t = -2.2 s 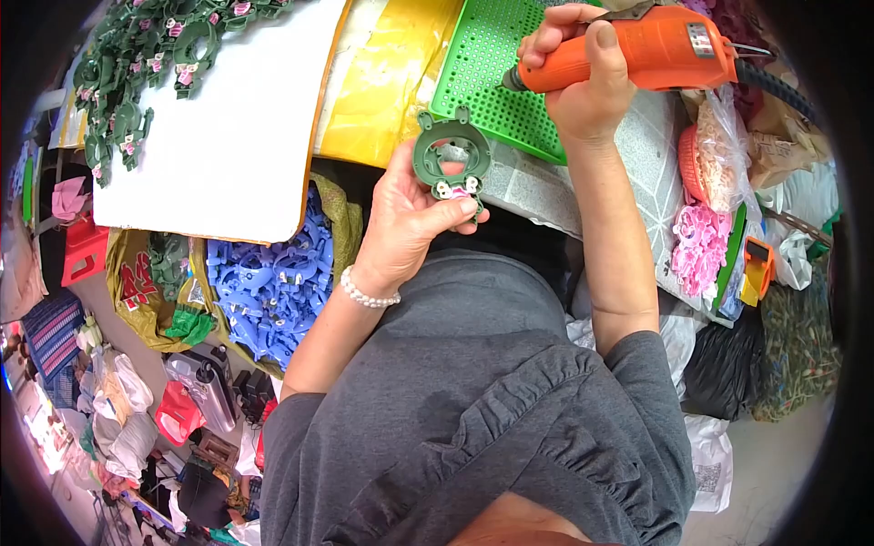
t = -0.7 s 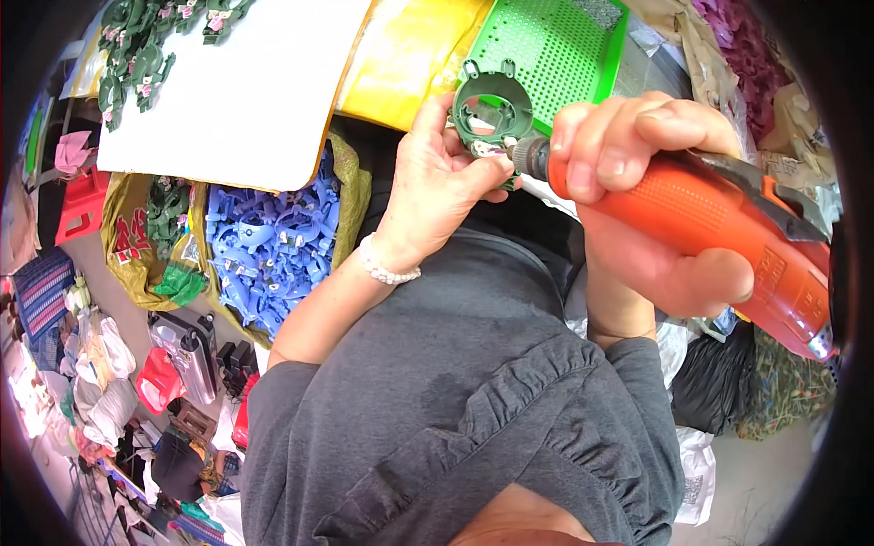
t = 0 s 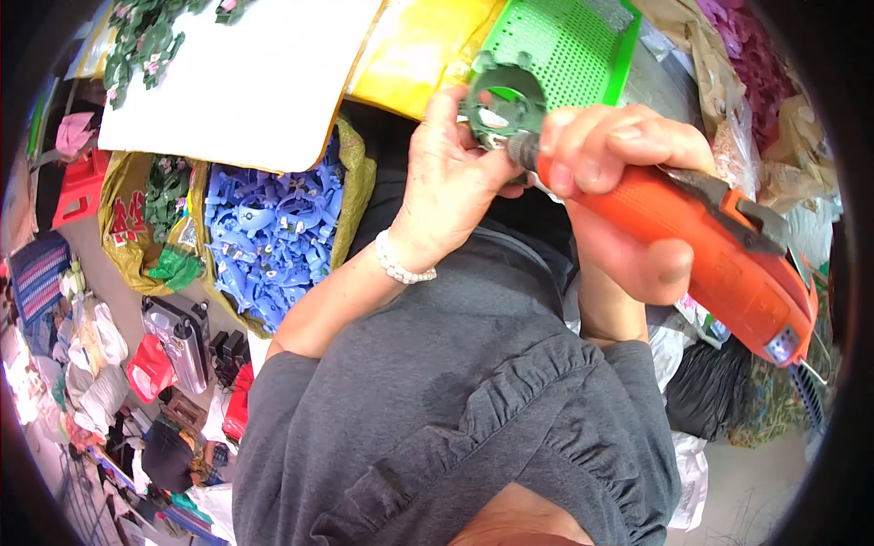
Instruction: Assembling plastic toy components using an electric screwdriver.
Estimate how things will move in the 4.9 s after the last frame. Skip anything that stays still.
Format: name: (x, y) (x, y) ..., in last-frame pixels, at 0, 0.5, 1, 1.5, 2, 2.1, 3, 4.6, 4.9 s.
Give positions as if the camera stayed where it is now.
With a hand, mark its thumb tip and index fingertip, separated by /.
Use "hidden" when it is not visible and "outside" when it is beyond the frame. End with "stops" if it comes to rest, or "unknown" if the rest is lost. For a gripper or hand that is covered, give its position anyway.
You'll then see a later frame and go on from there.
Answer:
orange electric screwdriver: (683, 239) (729, 191) (714, 172) (709, 147) (719, 127) (714, 111) (666, 79) (725, 119) (727, 161)
green plastic toy ring: (504, 109) (328, 62) hidden hidden hidden hidden hidden hidden hidden
green plastic toy ring: (161, 53) (161, 53) (161, 53) (172, 38) (172, 43) (159, 69) (420, 71) (465, 98) (481, 99)
left hand: (530, 145)/(495, 93) (370, 104)/(306, 66) (143, 160)/(107, 187) (179, 44)/(166, 58) (182, 59)/(153, 61) (168, 61)/(147, 62) (430, 97)/(438, 69) (488, 132)/(471, 89) (507, 137)/(481, 90)
right hand: (703, 292)/(630, 117) (765, 228)/(704, 105) (730, 194)/(675, 92) (723, 157)/(668, 75) (723, 135)/(661, 51) (718, 114)/(651, 35) (626, 65)/(574, 24) (745, 139)/(666, 27) (776, 252)/(705, 66)

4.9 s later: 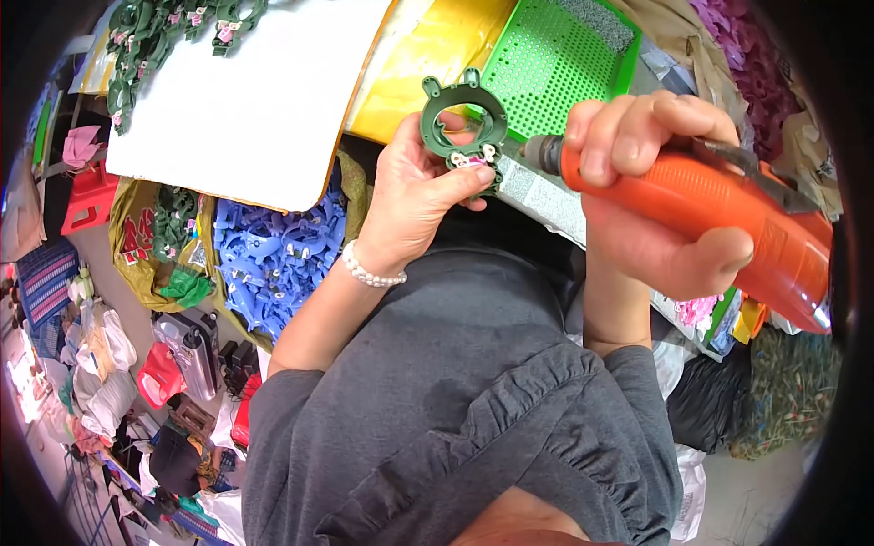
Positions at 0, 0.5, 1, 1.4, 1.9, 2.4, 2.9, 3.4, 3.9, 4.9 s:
orange electric screwdriver: (703, 205) (692, 227) (648, 269) (700, 233) (644, 106) (637, 104) (647, 110) (711, 258) (659, 294) (699, 229)
green plastic toy ring: (464, 131) (466, 135) (460, 138) (442, 122) (408, 106) (415, 110) (420, 114) (474, 116) (479, 123) (123, 229)
left hand: (489, 171)/(464, 122) (493, 177)/(468, 133) (491, 179)/(462, 144) (474, 163)/(442, 117) (431, 129)/(411, 96) (438, 132)/(420, 99) (442, 141)/(424, 105) (492, 154)/(464, 109) (501, 168)/(475, 124) (145, 203)/(113, 245)
right hand: (755, 293)/(683, 101) (736, 293)/(657, 117) (632, 298)/(567, 136) (734, 321)/(687, 135) (624, 109)/(564, 50) (612, 106)/(558, 51) (632, 109)/(572, 51) (750, 374)/(740, 152) (697, 393)/(659, 178) (736, 254)/(664, 99)

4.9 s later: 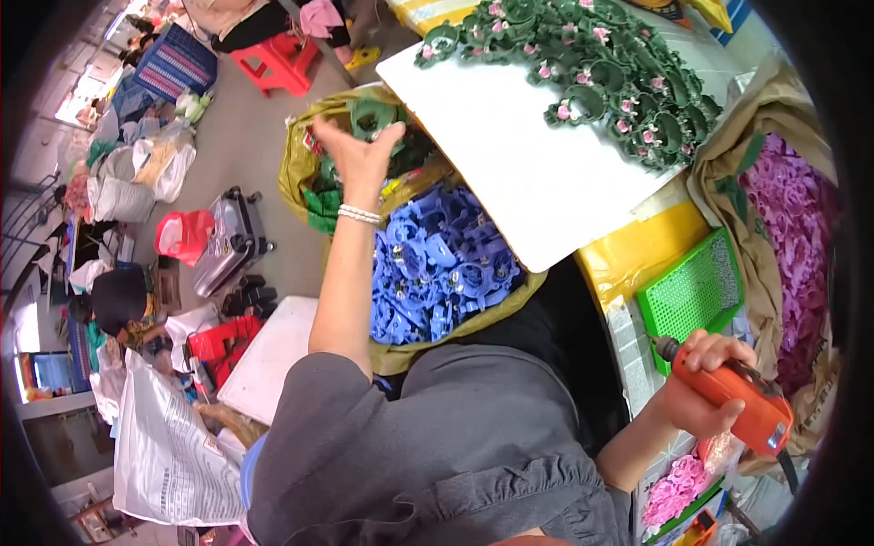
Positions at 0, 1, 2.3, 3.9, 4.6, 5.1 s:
orange electric screwdriver: (731, 396) (732, 372) (763, 370) (769, 375) stops
green plastic toy ring: (438, 45) (443, 43) (706, 279) (720, 378) (708, 386) (702, 391)
left hand: (398, 128)/(332, 115) (441, 56)/(425, 56) (709, 299)/(714, 296) (700, 418)/(728, 376) (684, 421)/(714, 381) (679, 421)/(708, 386)
right hand: (738, 417)/(740, 344) (738, 377)/(731, 327) (748, 336)/(763, 326) (705, 406)/(702, 401) (696, 408)/(686, 403) (686, 409)/(679, 408)

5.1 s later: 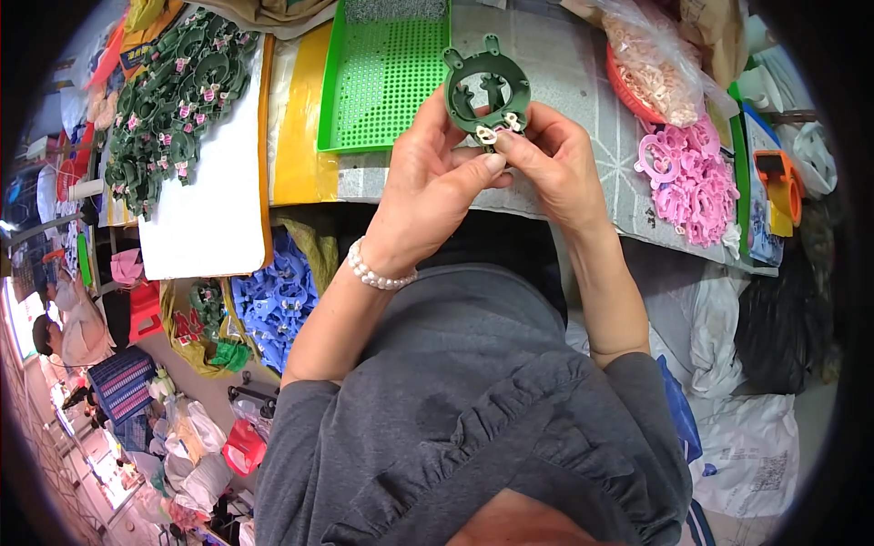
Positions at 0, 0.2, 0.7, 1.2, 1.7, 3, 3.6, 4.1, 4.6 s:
orange electric screwdriver: outside outside outside outside outside outside outside outside (357, 25)
green plastic toy ring: (488, 96) (483, 97) (451, 111) (429, 113) (397, 125) (408, 157) (363, 175) (326, 185) (323, 181)
left hand: (502, 157)/(482, 82) (496, 158)/(480, 86) (474, 157)/(457, 93) (450, 153)/(424, 95) (406, 141)/(397, 99) (424, 180)/(420, 136) (378, 189)/(382, 157) (341, 193)/(346, 169) (344, 186)/(347, 169)
right hand: (499, 133)/(504, 141) (494, 133)/(495, 141) (511, 129)/(488, 134) (454, 140)/(460, 148) (429, 166)/(429, 143) (421, 202)/(452, 170) outside (370, 2)/outside (313, 21)/(326, 23)

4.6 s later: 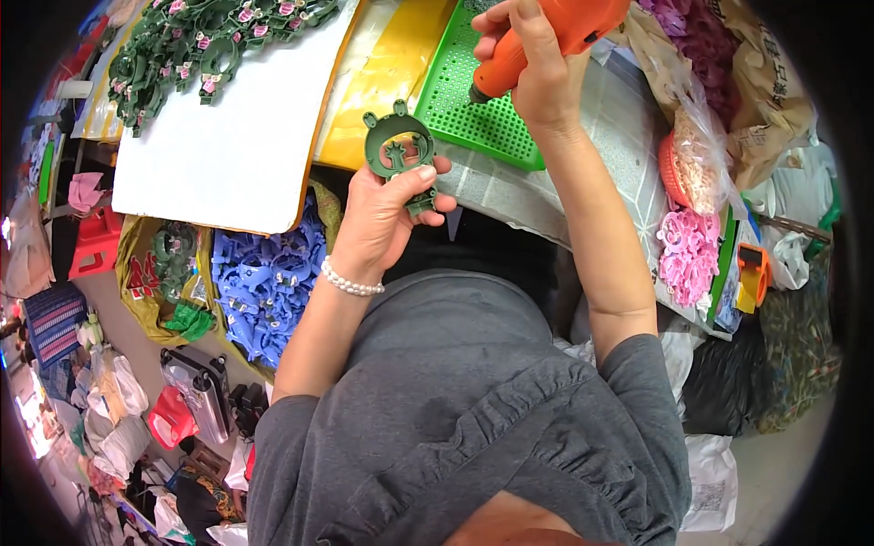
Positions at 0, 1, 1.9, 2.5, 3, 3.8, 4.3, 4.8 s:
orange electric screwdriver: (553, 34) (551, 35) (627, 117) (618, 133) (608, 54) (546, 32) (549, 33) (614, 115)
green plastic toy ring: (400, 153) (399, 151) (423, 133) (426, 136) (412, 134) (401, 134) (400, 134) (421, 134)
left hand: (429, 168)/(427, 150) (429, 170)/(423, 147) (456, 165)/(445, 139) (463, 170)/(450, 144) (446, 166)/(432, 137) (432, 165)/(420, 138) (431, 165)/(421, 137) (447, 167)/(439, 144)
right hand: (521, 2)/(511, 7) (521, 7)/(507, 13) (718, 149)/(544, 52) (666, 153)/(525, 81) (636, 33)/outside (503, 9)/(485, 16) (522, 14)/(496, 17) (714, 131)/(536, 32)

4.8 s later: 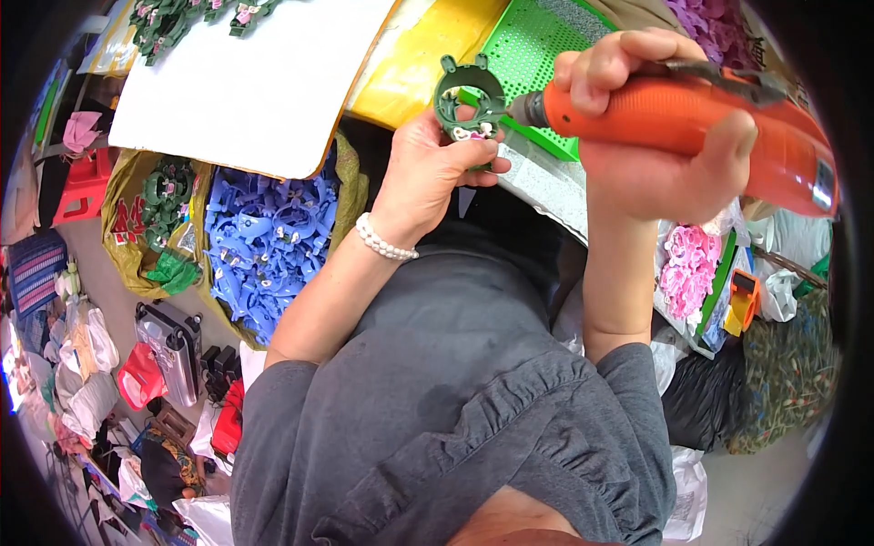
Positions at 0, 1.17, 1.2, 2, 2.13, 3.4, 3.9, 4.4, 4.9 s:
orange electric screwdriver: (690, 130) (667, 135) (667, 129) (649, 106) (653, 115) (649, 83) (658, 92) (669, 88) (680, 109)
green plastic toy ring: (468, 104) (458, 96) (454, 97) (138, 186) (152, 190) hidden hidden hidden hidden
left hand: (492, 141)/(485, 117) (492, 141)/(482, 117) (491, 141)/(482, 114) (154, 177)/(133, 194) (173, 187)/(138, 217) (241, 113)/(223, 99) (192, 163)/(177, 151) (223, 161)/(221, 156) (232, 167)/(232, 157)
right hand: (768, 168)/(651, 41) (748, 194)/(644, 62) (759, 187)/(660, 58) (663, 87)/(615, 54) (662, 95)/(618, 64) (659, 55)/(625, 40) (674, 73)/(637, 53) (681, 70)/(645, 48) (688, 87)/(660, 66)

